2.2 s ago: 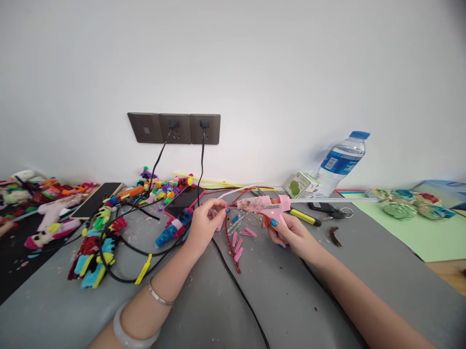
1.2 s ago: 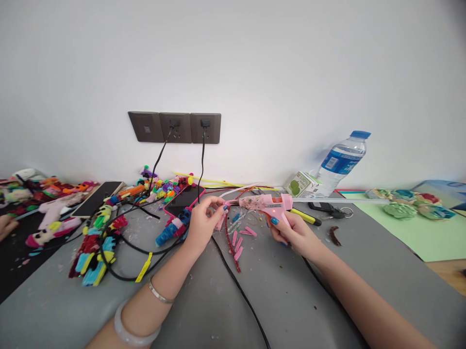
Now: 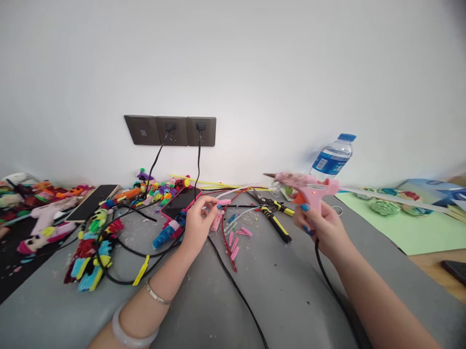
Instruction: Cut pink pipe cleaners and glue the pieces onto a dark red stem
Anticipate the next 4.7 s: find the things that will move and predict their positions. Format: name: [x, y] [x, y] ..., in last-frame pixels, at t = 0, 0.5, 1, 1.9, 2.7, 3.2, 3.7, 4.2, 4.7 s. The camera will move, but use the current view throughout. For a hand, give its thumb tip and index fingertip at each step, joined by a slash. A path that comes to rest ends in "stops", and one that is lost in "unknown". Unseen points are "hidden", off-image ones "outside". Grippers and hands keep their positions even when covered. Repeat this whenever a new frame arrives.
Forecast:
pink hot glue gun: [309, 188] [399, 258] [392, 258] [377, 258] stops
short pink pipe cleaner piece: [224, 203] [227, 203] [226, 203] [230, 206] [241, 222] stops
short pink pipe cleaner piece: [246, 232] [246, 232] [246, 232] [248, 221] [249, 219] [248, 221] [247, 223] stops
left hand: [217, 206]/[218, 204] [217, 207]/[220, 205] [218, 207]/[219, 205] [222, 208]/[222, 207] [235, 220]/[235, 220] stops
right hand: [302, 203]/[305, 217] [386, 244]/[391, 270] unknown

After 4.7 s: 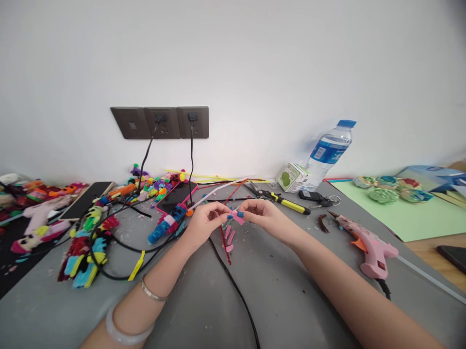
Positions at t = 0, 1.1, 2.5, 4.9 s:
right hand: [236, 212]/[240, 219] [237, 211]/[241, 217] [238, 214]/[239, 220] [253, 192]/[254, 195]

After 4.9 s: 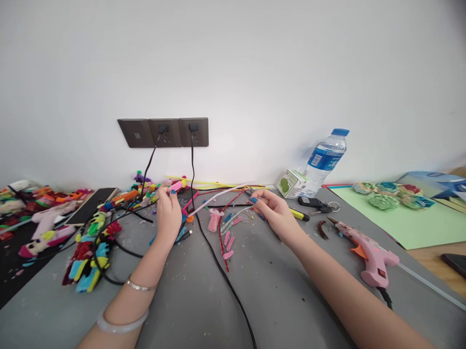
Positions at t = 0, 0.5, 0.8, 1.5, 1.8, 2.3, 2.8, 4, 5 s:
short pink pipe cleaner piece: hidden [219, 207] [217, 205] [179, 194] [193, 192] [225, 211] [232, 220] stops
short pink pipe cleaner piece: hidden [220, 205] [218, 203] [180, 192] [194, 189] [226, 209] [234, 219] stops
right hand: [251, 198]/[253, 201] [249, 200]/[251, 202] [250, 201]/[252, 202] [253, 198]/[255, 199] [255, 195]/[256, 197] [247, 201]/[249, 205] [237, 216]/[241, 220] stops

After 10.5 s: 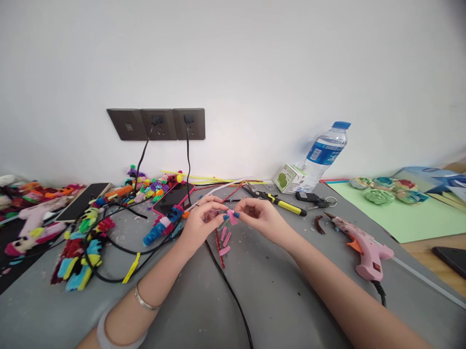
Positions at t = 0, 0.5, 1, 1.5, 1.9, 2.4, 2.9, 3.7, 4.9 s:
pink hot glue gun: [366, 247] [366, 247] [366, 247] [366, 247] [366, 247] [366, 247] [366, 246] [332, 167] [258, 203]
short pink pipe cleaner piece: [232, 216] [231, 217] [231, 219] [230, 218] [230, 220] [225, 211] [227, 211] [220, 203] [219, 205]
short pink pipe cleaner piece: [234, 215] [233, 216] [233, 218] [233, 217] [233, 219] [227, 208] [228, 209] [222, 200] [220, 203]
left hand: [227, 214]/[228, 211] [228, 218]/[228, 216] [227, 219]/[228, 218] [226, 219]/[227, 219] [225, 218]/[226, 218] [220, 210]/[218, 211] [221, 211]/[219, 210] [213, 203]/[214, 202] [214, 203]/[214, 203]
right hand: [234, 212]/[237, 218] [236, 216]/[237, 220] [238, 218]/[236, 220] [237, 218]/[236, 220] [237, 216]/[235, 219] [265, 192]/[268, 200] [370, 259]/[390, 284] [317, 188]/[306, 206] [259, 215]/[264, 231]

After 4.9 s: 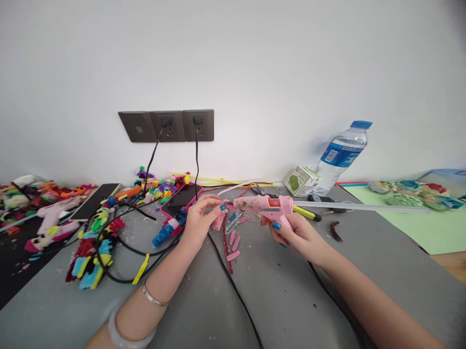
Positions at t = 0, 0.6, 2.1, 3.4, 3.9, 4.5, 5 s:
pink hot glue gun: [271, 207] [273, 206] [356, 169] [392, 256] stops
short pink pipe cleaner piece: [229, 206] [228, 202] [224, 197] [227, 199] [224, 198] [224, 200] [226, 202]
short pink pipe cleaner piece: [233, 255] [233, 255] [233, 255] [233, 255] [231, 254] [231, 191] [227, 199]
left hand: [224, 206]/[223, 205] [220, 204]/[219, 204] [216, 202]/[215, 200] [219, 203]/[219, 202] [216, 201]/[216, 200] [216, 200]/[216, 202] [219, 203]/[218, 206]
right hand: [272, 221]/[276, 237] [273, 220]/[282, 237] [367, 182]/[313, 185] [340, 274]/[344, 275] [237, 249]/[234, 256] [235, 188]/[237, 193] [232, 195]/[232, 201]

